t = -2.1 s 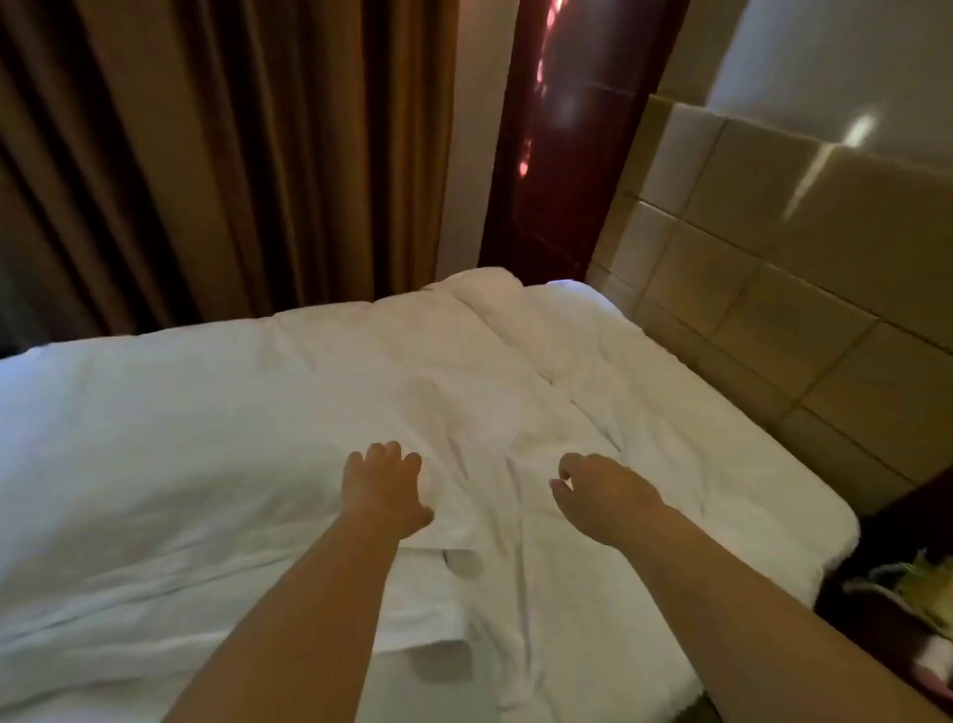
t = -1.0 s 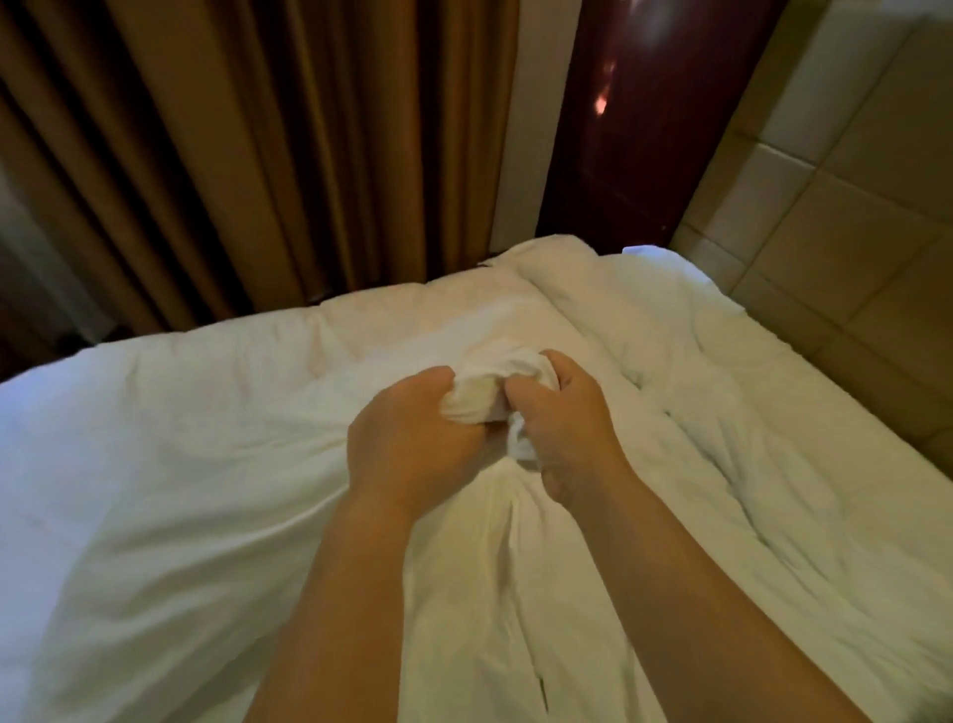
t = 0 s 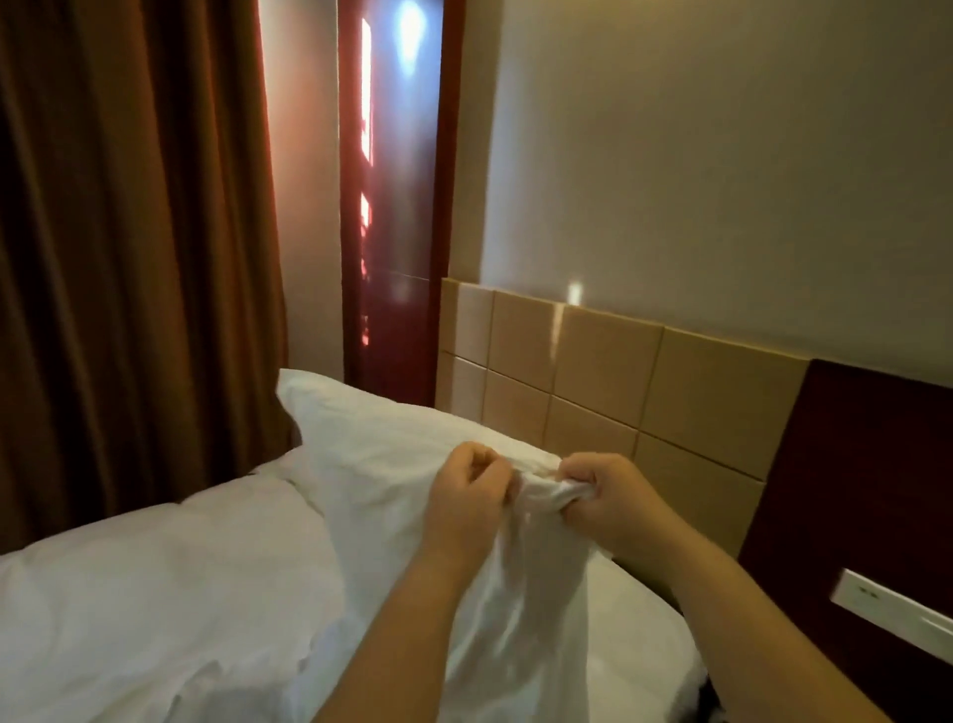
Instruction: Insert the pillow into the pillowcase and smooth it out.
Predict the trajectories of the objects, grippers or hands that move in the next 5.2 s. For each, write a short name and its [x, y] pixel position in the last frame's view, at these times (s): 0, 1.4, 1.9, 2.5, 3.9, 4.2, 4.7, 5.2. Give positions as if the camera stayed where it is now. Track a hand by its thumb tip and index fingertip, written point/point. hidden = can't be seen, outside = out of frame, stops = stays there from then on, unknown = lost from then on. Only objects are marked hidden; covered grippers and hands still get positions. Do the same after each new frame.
white pillow in pillowcase: [454, 574] [518, 534] [533, 485] [556, 377] [500, 410] [499, 413] [487, 400] [486, 400]
left hand: [506, 467]/[504, 472] [523, 480]/[529, 450] [560, 380]/[561, 367] [554, 272]/[557, 254] [501, 342]/[499, 340] [515, 355]/[514, 351] [510, 342]/[510, 339] [553, 362]/[547, 353]
right hand: [553, 504]/[560, 515] [549, 474]/[556, 478] [587, 387]/[589, 390] [571, 286]/[572, 286] [538, 354]/[540, 359] [533, 351]/[539, 356] [548, 354]/[546, 352] [552, 367]/[555, 369]

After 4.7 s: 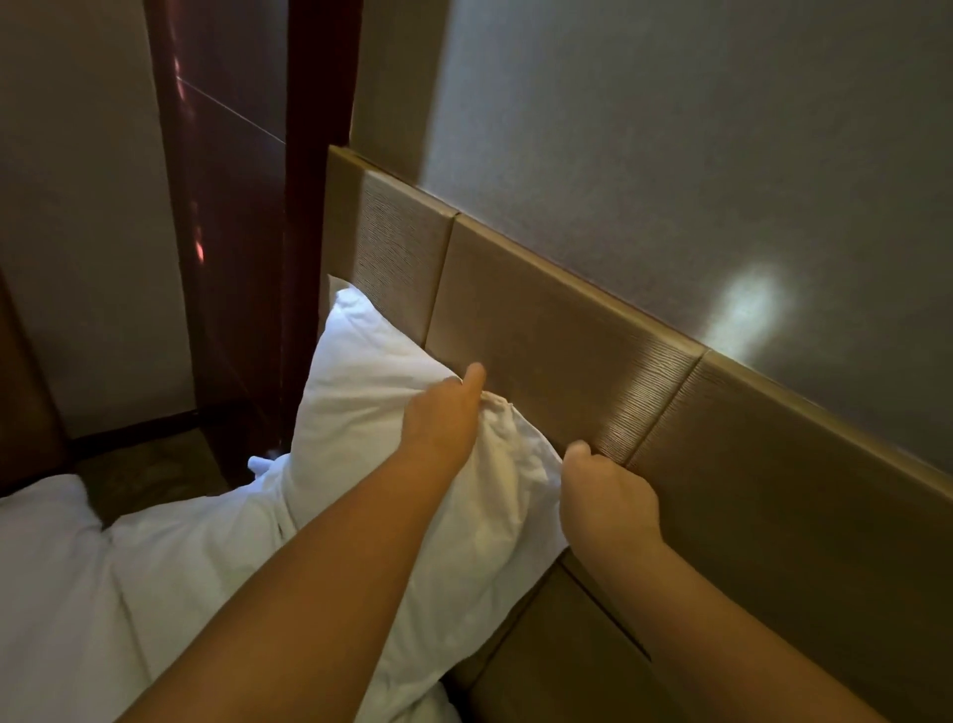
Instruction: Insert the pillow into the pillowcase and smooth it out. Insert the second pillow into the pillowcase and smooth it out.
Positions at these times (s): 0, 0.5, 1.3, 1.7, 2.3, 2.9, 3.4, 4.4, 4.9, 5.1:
white pillow in pillowcase: [390, 499] [378, 522] [372, 579] stops
left hand: [470, 393]/[471, 382] [605, 568]/[584, 508] unknown
right hand: [579, 482]/[574, 471] [598, 592]/[603, 589] unknown

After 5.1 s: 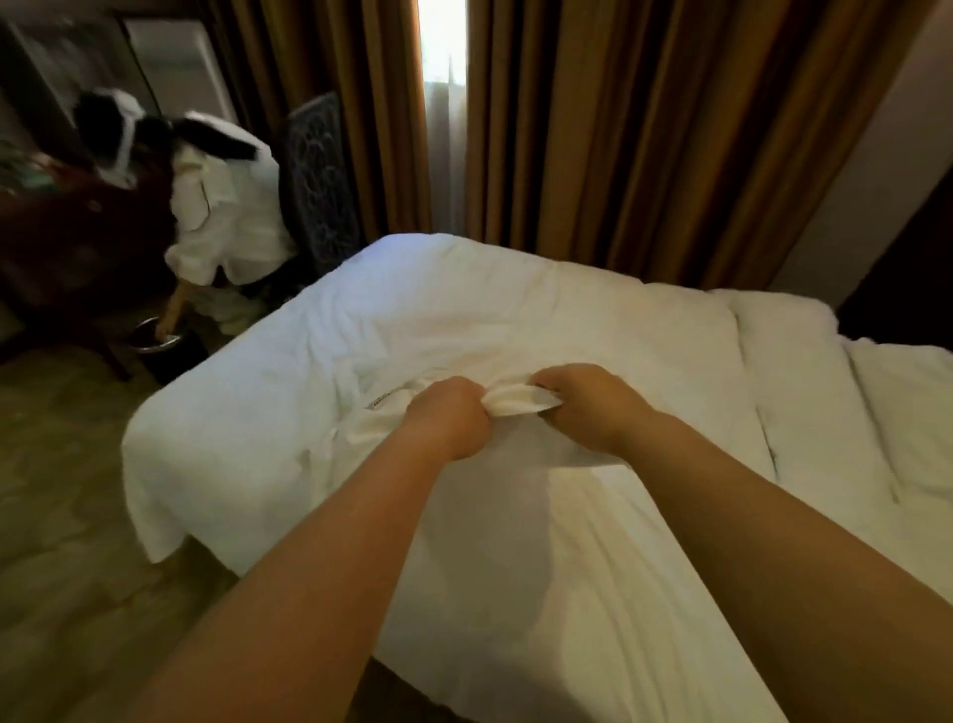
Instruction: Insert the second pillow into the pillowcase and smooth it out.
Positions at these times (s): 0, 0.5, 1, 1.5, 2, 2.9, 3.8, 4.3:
white pillow in pillowcase: [476, 447] [479, 381] [470, 390] [473, 414] [594, 341] outside outside outside
left hand: [473, 414]/[482, 418] [382, 137]/[402, 144] [431, 212]/[436, 216] [470, 281]/[453, 263] [599, 166]/[601, 164] outside outside outside
right hand: [536, 404]/[522, 400] [521, 125]/[500, 125] [506, 242]/[529, 215] [525, 270]/[530, 279] [695, 165]/[701, 163] unknown

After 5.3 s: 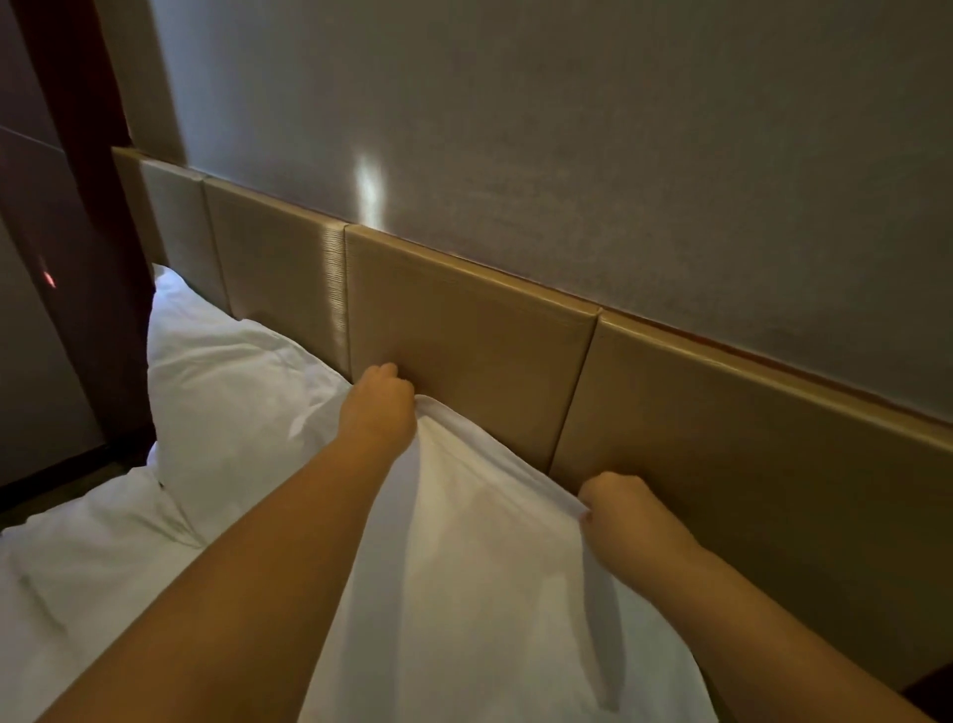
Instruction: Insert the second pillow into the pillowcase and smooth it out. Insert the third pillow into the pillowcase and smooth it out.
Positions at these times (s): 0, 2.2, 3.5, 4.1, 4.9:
white pillow in pillowcase: [484, 619] [462, 652] [404, 568] [405, 558] [463, 671]
left hand: [402, 397]/[401, 398] [702, 649]/[689, 605] [347, 421]/[325, 400] [379, 378]/[357, 358] outside/[246, 710]
right hand: [587, 521]/[579, 523] [720, 615]/[694, 618] [411, 463]/[410, 442] [403, 496]/[406, 480] outside

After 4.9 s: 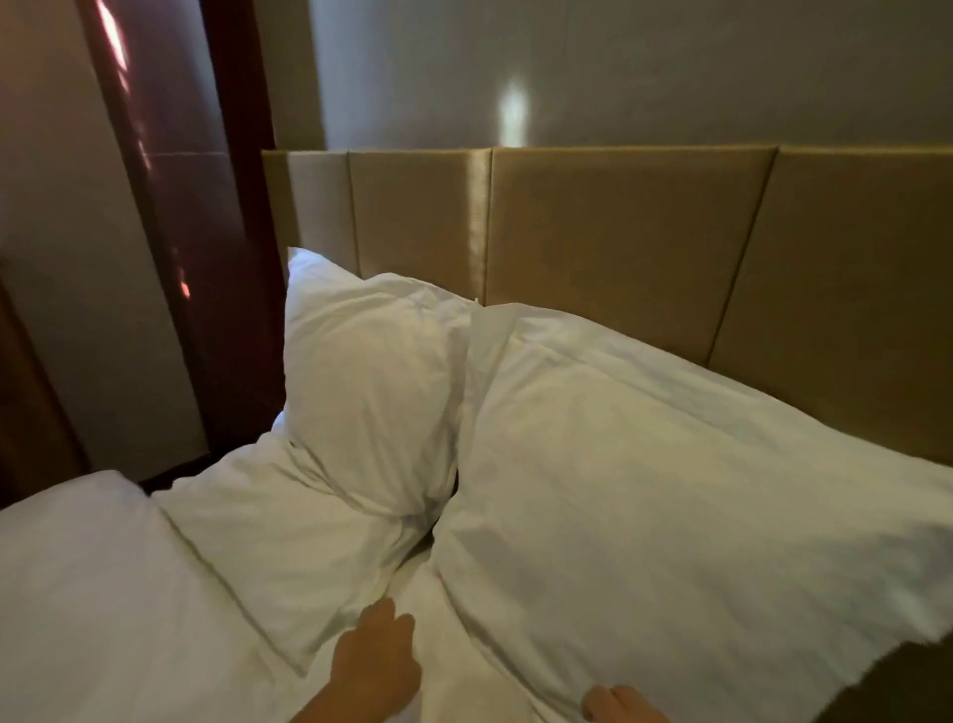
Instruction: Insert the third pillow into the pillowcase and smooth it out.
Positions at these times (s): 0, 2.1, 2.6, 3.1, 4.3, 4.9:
white pillow in pillowcase: [655, 537] [440, 601] [434, 604] [459, 616] [556, 571] [549, 596]
left hand: [413, 639]/[408, 618] [302, 669]/[309, 661] unknown
right hand: [575, 699]/[546, 655] [306, 682]/[309, 654] [294, 678]/[313, 675] [287, 663]/[291, 672] outside outside

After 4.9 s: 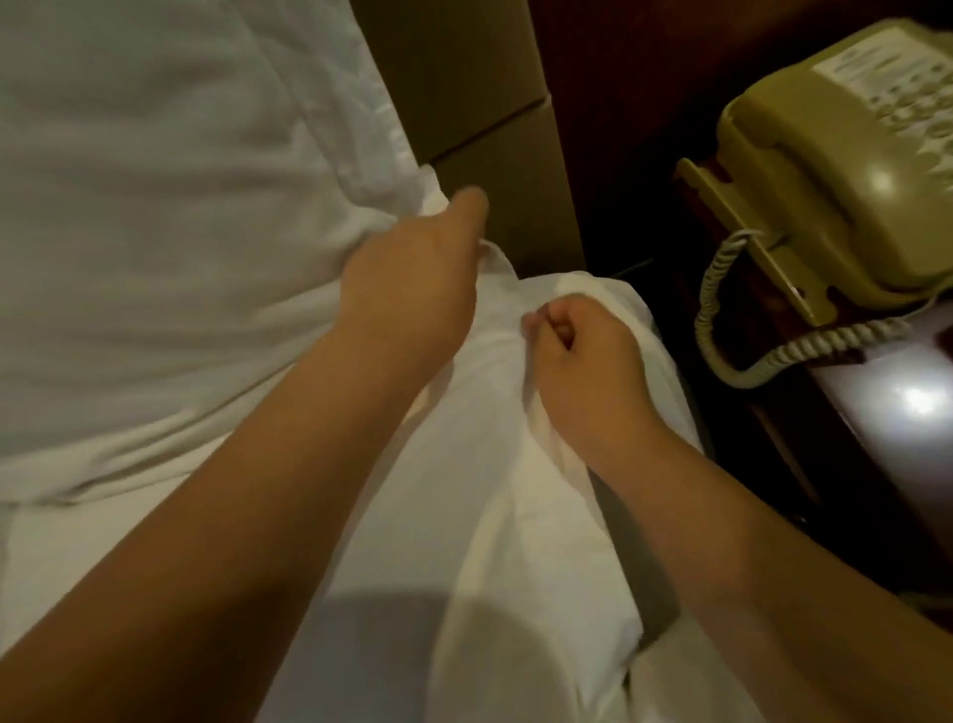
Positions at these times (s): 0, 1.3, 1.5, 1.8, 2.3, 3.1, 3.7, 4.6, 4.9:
white pillow in pillowcase: [194, 358] [206, 390] [216, 394] [130, 314] [130, 314] [39, 153] outside hidden hidden
left hand: [476, 248]/[476, 232] [696, 677]/[692, 689] [685, 675]/[692, 695] [669, 677]/[683, 641] outside outside unknown
right hand: [529, 308]/[522, 332] outside [699, 712]/outside [666, 710]/outside outside unknown

